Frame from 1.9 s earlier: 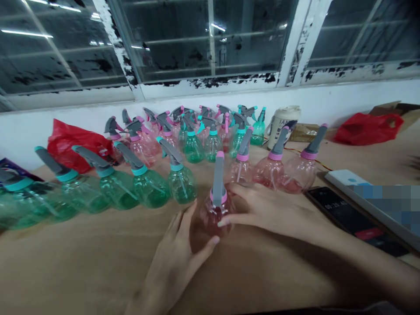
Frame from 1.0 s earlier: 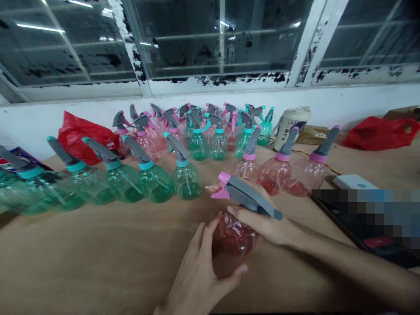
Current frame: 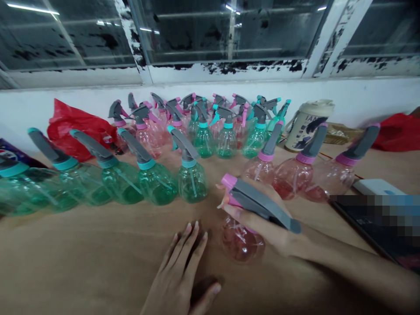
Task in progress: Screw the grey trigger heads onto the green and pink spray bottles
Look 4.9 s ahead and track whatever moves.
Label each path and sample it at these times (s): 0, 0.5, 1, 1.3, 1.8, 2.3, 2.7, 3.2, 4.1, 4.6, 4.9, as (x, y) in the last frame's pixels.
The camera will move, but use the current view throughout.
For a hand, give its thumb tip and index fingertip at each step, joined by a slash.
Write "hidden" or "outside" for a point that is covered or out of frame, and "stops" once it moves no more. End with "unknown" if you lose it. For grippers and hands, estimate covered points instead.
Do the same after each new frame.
right hand: (227, 209)/(228, 212) (226, 211)/(215, 199) (218, 219)/(214, 201) (215, 213)/(229, 214) (220, 213)/(214, 195) (222, 210)/(224, 204) (223, 209)/(217, 199) (221, 208)/(219, 200) (224, 208)/(215, 191) (224, 203)/(229, 209) (223, 205)/(216, 187)

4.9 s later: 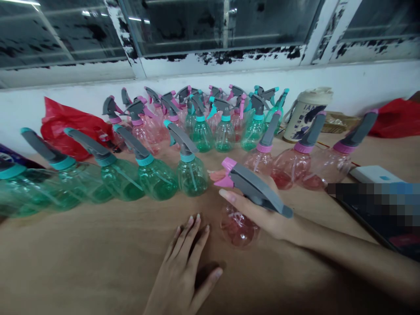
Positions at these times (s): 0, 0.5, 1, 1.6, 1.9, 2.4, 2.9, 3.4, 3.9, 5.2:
pink spray bottle with grey trigger head: (242, 215) (242, 215) (242, 215) (243, 216) (246, 216) (250, 210) (229, 170) (227, 166) stops
pink spray bottle with grey trigger head: (261, 157) (261, 157) (261, 157) (261, 157) (261, 157) (261, 157) (261, 157) (261, 157) (261, 157) (284, 215)
left hand: (213, 264)/(210, 228) (213, 265)/(209, 228) (213, 265)/(209, 228) (215, 265)/(210, 227) (215, 266)/(210, 228) (215, 266)/(209, 229) (215, 266)/(209, 229) (221, 254)/(215, 220) (233, 249)/(226, 215) (262, 262)/(250, 207)
right hand: (222, 196)/(215, 180) (223, 195)/(219, 188) (223, 192)/(218, 189) (220, 202)/(220, 188) (220, 213)/(216, 171) (243, 224)/(248, 188) (219, 174)/(235, 160) (223, 172)/(239, 153) (272, 170)/(280, 159) (291, 228)/(273, 195)

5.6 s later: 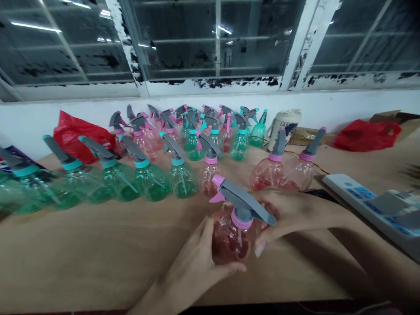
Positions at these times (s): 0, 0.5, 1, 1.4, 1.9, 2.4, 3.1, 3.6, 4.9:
pink spray bottle with grey trigger head: (238, 227) (236, 227) (226, 209) (227, 196) (225, 191) (227, 192) (228, 192) (230, 195) (232, 195)
left hand: (242, 269)/(224, 214) (249, 270)/(229, 216) (220, 270)/(206, 218) (217, 267)/(209, 221) (212, 257)/(212, 223) (212, 256)/(212, 222) (211, 254)/(212, 222) (209, 250)/(212, 223) unknown
right hand: (259, 250)/(227, 211) (220, 212)/(216, 200) (220, 192)/(212, 193) (224, 181)/(223, 190) (222, 184)/(220, 189) (222, 186)/(219, 190) (220, 187)/(215, 183) (221, 187)/(216, 184) (223, 189)/(223, 186)

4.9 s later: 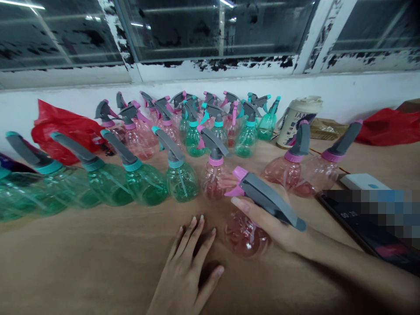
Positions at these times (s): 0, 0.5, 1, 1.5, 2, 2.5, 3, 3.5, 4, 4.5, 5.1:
right hand: (233, 204)/(233, 199) (234, 202)/(229, 196) (235, 197)/(234, 205) (234, 202)/(230, 193) (233, 201)/(233, 201) (232, 202)/(225, 195) (234, 197)/(234, 207) (232, 202)/(231, 192) (233, 201)/(227, 192) (232, 196)/(231, 199) (234, 215)/(247, 209)

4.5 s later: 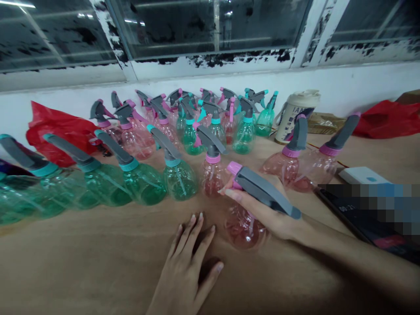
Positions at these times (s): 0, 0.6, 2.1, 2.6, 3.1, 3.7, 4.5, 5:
pink spray bottle with grey trigger head: (249, 216) (253, 223) (251, 164) stops
pink spray bottle with grey trigger head: (285, 164) (285, 164) (285, 164) (280, 161) (291, 179) (244, 231) (241, 236) (244, 220)
left hand: (214, 259)/(215, 228) (216, 260)/(215, 229) (213, 253)/(215, 225) (231, 252)/(236, 224) (250, 255)/(251, 221) (245, 263)/(223, 212) (236, 275)/(214, 222) (218, 270)/(212, 231)
right hand: (229, 193)/(228, 196) (231, 212)/(244, 206) (249, 173)/(262, 152) (282, 160)/(297, 149) (286, 183)/(298, 172) (258, 264)/(241, 225) (225, 213)/(210, 209) (228, 197)/(223, 202)

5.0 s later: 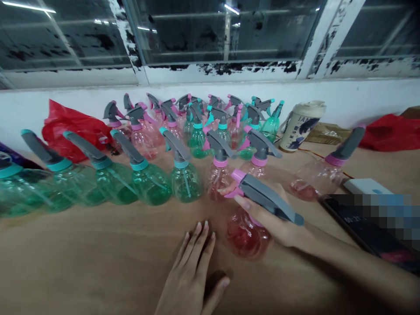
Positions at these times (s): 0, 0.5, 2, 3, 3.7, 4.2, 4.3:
left hand: (221, 274)/(217, 234) (219, 273)/(216, 234) (221, 266)/(219, 232) (221, 266)/(219, 231) stops
right hand: (237, 200)/(232, 204) (240, 201)/(237, 212) (238, 203)/(234, 203) (241, 206)/(235, 201) (241, 204)/(235, 204) (239, 202)/(238, 209) (239, 202)/(242, 212)

